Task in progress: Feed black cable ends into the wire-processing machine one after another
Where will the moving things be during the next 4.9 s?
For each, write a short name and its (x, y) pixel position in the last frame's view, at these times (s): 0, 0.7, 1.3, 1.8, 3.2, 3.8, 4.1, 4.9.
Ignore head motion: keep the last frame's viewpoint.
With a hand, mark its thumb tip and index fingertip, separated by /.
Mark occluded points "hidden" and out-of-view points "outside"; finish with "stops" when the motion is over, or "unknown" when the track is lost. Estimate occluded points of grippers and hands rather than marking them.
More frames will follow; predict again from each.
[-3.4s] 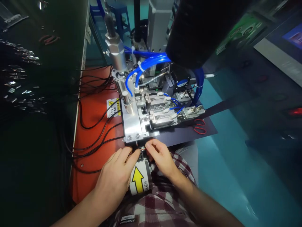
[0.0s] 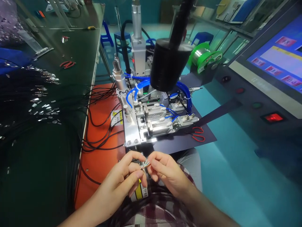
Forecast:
left hand: (143, 168)/(145, 164) (143, 164)/(141, 167) (143, 165)/(142, 169) (144, 171)/(144, 173) (144, 169)/(140, 173) (144, 173)/(142, 176) (146, 179)/(144, 182) (143, 167)/(140, 175)
right hand: (151, 160)/(149, 166) (146, 169)/(147, 176) (145, 166)/(146, 172) (145, 168)/(145, 170) (142, 172)/(146, 175) (146, 170)/(149, 174) (145, 173)/(147, 175) (144, 166)/(146, 171)

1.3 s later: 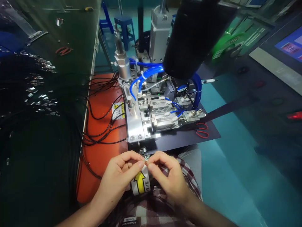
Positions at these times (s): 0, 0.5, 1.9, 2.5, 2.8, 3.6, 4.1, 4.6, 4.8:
black cable: (93, 174) (94, 171) (94, 175) (94, 173) (94, 175) (91, 176) (90, 177) (94, 166) (95, 165)
left hand: (147, 161)/(145, 165) (148, 168)/(147, 170) (147, 166)/(143, 169) (148, 169)/(145, 172) (150, 176)/(146, 179) (147, 163)/(143, 171) (145, 163)/(143, 170) (137, 159)/(145, 153) (136, 158)/(144, 151)
right hand: (148, 162)/(149, 169) (149, 165)/(149, 166) (146, 169)/(149, 171) (150, 167)/(153, 171) (148, 169)/(151, 172) (147, 162)/(149, 167) (146, 162)/(147, 168) (148, 148)/(151, 154) (147, 147)/(149, 152)

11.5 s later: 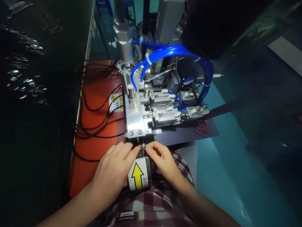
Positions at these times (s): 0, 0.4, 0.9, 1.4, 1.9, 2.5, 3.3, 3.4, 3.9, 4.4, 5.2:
left hand: (130, 158)/(140, 147) (132, 159)/(141, 147) (132, 158)/(142, 147) (132, 158)/(141, 147) (133, 158)/(142, 147) (132, 158)/(141, 147) (133, 157)/(141, 147) (132, 157)/(141, 147) (132, 157)/(141, 147) (128, 160)/(138, 148) (117, 175)/(118, 154)
right hand: (146, 146)/(147, 152) (149, 149)/(147, 154) (148, 142)/(146, 144) (146, 143)/(146, 147) (146, 142)/(147, 146) (146, 142)/(146, 146) (146, 141)/(147, 147) (146, 141)/(147, 147) (146, 139)/(147, 147) (145, 140)/(146, 147) (160, 141)/(156, 146)

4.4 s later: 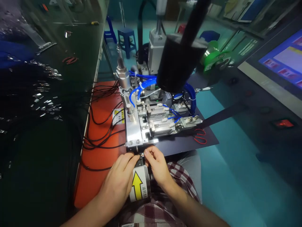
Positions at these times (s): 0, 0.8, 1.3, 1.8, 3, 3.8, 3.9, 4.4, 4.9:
black cable: (96, 170) (94, 165) (106, 140) stops
black cable: hidden hidden hidden hidden (89, 180) (92, 174) (92, 174) (92, 178) (93, 178)
left hand: (129, 169)/(138, 157) (119, 184)/(120, 163) (104, 174)/(113, 166) unknown
right hand: (145, 150)/(146, 156) (158, 150)/(155, 156) (162, 155)/(161, 163) (167, 155)/(166, 163) (153, 159)/(152, 164) (152, 160)/(151, 165) (150, 162)/(150, 166) (148, 170)/(151, 177) (148, 172)/(149, 179)

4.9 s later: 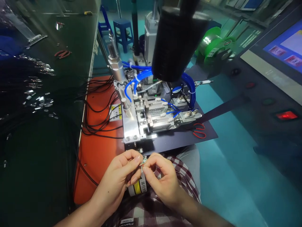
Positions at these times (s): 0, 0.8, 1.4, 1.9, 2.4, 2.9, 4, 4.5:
black cable: (88, 176) (87, 173) (89, 172) (90, 170) (90, 171) (90, 172) (90, 173) (91, 166)
left hand: (143, 154)/(142, 165) (142, 158)/(142, 166) (141, 160)/(142, 163) (141, 160)/(142, 163) (141, 159)/(142, 165) (141, 160)/(143, 164) (147, 174)/(144, 175) (146, 174)/(139, 171)
right hand: (145, 168)/(147, 174) (148, 159)/(148, 165) (145, 158)/(147, 164) (146, 160)/(146, 165) (149, 163)/(147, 166) (147, 164)/(148, 164) (147, 169)/(150, 172) (146, 169)/(149, 172)

